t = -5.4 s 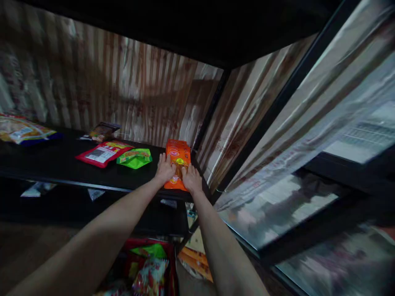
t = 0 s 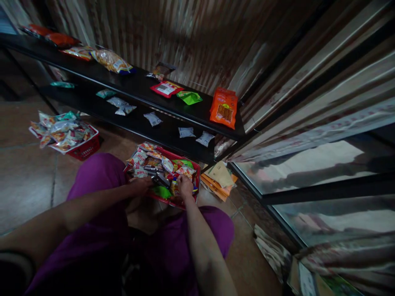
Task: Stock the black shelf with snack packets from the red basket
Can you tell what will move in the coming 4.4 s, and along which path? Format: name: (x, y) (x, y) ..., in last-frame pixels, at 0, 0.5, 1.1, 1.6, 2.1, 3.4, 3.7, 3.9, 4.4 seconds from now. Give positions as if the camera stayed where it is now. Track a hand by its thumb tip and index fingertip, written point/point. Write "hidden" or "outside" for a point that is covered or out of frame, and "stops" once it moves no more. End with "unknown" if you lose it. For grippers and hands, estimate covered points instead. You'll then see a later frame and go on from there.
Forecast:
green rice crisp pouch: (163, 192) (164, 193) (171, 178) (180, 170) (179, 159) (173, 162) (174, 161) (177, 158) (175, 157)
left hand: (147, 189)/(153, 187) (155, 189)/(158, 189) (162, 166)/(166, 168) (172, 162)/(179, 164) (169, 153)/(172, 145) (174, 148)/(170, 149) (174, 146)/(172, 147) (174, 141)/(173, 144) (171, 141)/(172, 145)
right hand: (179, 181)/(178, 180) (175, 188)/(173, 187) (181, 170)/(176, 176) (185, 164)/(183, 164) (189, 159)/(199, 155) (183, 159)/(189, 154) (185, 158)/(192, 153) (186, 157)/(194, 153) (185, 155)/(190, 151)

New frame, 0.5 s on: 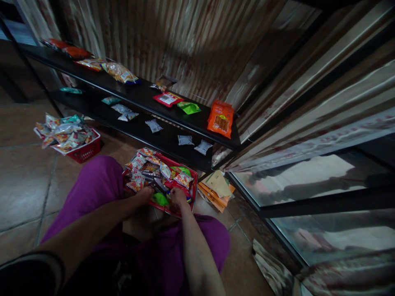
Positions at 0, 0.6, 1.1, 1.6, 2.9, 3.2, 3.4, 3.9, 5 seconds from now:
green rice crisp pouch: (160, 199) (168, 184) (177, 175) (176, 164) (172, 166) (172, 164) (175, 161) (173, 161) (181, 150)
left hand: (152, 195)/(155, 195) (160, 171)/(163, 173) (169, 167)/(176, 169) (168, 158)/(171, 151) (172, 154)/(169, 155) (172, 152)/(171, 153) (173, 147)/(172, 150) (170, 147)/(170, 151) (172, 148)/(173, 149)
right hand: (172, 194)/(170, 194) (179, 176)/(173, 182) (183, 170)/(180, 170) (187, 165)/(196, 162) (181, 165)/(187, 161) (182, 164)/(190, 160) (183, 163)/(191, 160) (183, 161)/(188, 158) (190, 153)/(194, 149)

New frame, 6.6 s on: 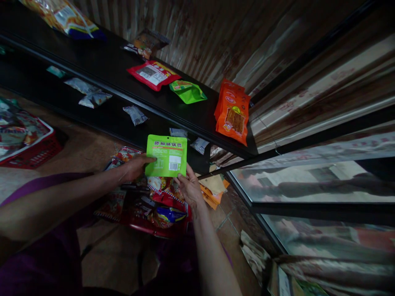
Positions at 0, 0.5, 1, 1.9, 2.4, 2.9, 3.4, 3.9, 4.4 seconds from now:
green rice crisp pouch: (167, 156) (151, 174) (150, 177) (164, 172) (161, 171) (159, 168) (162, 160) (156, 163) (156, 170)
left hand: (158, 160)/(160, 157) (154, 151)/(153, 147) (156, 154)/(154, 154) (154, 165)/(159, 159) (155, 163)/(160, 156) (156, 162)/(160, 156) (156, 157)/(160, 151) (149, 157)/(155, 151) (156, 161)/(155, 158)
right hand: (177, 175)/(182, 160) (171, 178)/(170, 170) (173, 176)/(171, 173) (185, 171)/(185, 167) (184, 173)/(183, 161) (167, 179)/(169, 163) (156, 188)/(164, 165) stops

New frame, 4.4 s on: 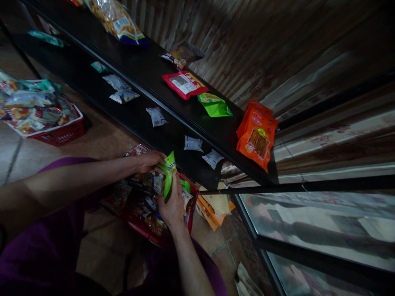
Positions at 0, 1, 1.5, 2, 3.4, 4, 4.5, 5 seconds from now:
green rice crisp pouch: (168, 174) (180, 170) (179, 167) (179, 166) (182, 175) (187, 175) (189, 174) (189, 172)
left hand: (170, 166)/(170, 162) (168, 156)/(168, 154) (167, 154)/(166, 155) (170, 153)/(167, 154) unknown
right hand: (163, 194)/(176, 172) (191, 183)/(196, 173) (188, 181)/(191, 174) (185, 181)/(187, 178) (199, 178)/(196, 177) (205, 178)/(202, 176) (204, 178)/(202, 176) (200, 179)/(198, 177)

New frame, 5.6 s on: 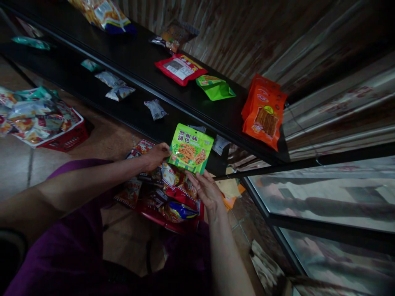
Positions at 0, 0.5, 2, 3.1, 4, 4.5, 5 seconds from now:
green rice crisp pouch: (191, 149) (190, 148) (169, 167) (186, 158) (193, 182) (192, 169) (204, 150)
left hand: (173, 153)/(169, 152) (175, 153)/(167, 151) (177, 151)/(173, 147) (180, 165)/(180, 158) (180, 180)/(183, 177) (177, 163)/(178, 157) (187, 145)/(188, 143)

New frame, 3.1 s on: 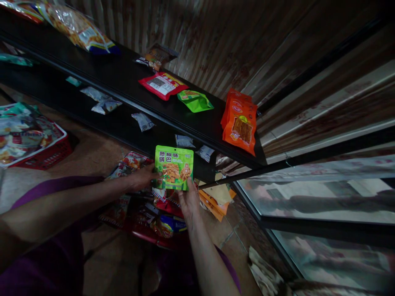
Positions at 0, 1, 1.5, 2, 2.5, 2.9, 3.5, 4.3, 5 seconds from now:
green rice crisp pouch: (173, 168) (180, 192) (179, 179) (187, 160) (186, 129) (187, 135) (179, 130) (215, 87) (216, 84)
green snack pouch: (195, 101) (195, 101) (195, 101) (195, 101) (195, 101) (195, 101) (177, 95) (162, 91) (162, 91)
red snack packet with white label: (163, 85) (163, 85) (163, 85) (163, 85) (163, 85) (163, 85) (157, 79) (154, 77) (154, 77)
left hand: (167, 175)/(167, 169) (167, 191)/(171, 188) (163, 174)/(165, 168) (170, 156)/(173, 154) (168, 126)/(171, 127) (172, 126)/(174, 130) (164, 118)/(169, 126) (197, 79)/(202, 82) (206, 81)/(205, 80)
right hand: (188, 176)/(186, 174) (188, 163)/(186, 166) (207, 169)/(212, 161) (203, 158)/(196, 158) (209, 124)/(205, 136) unknown

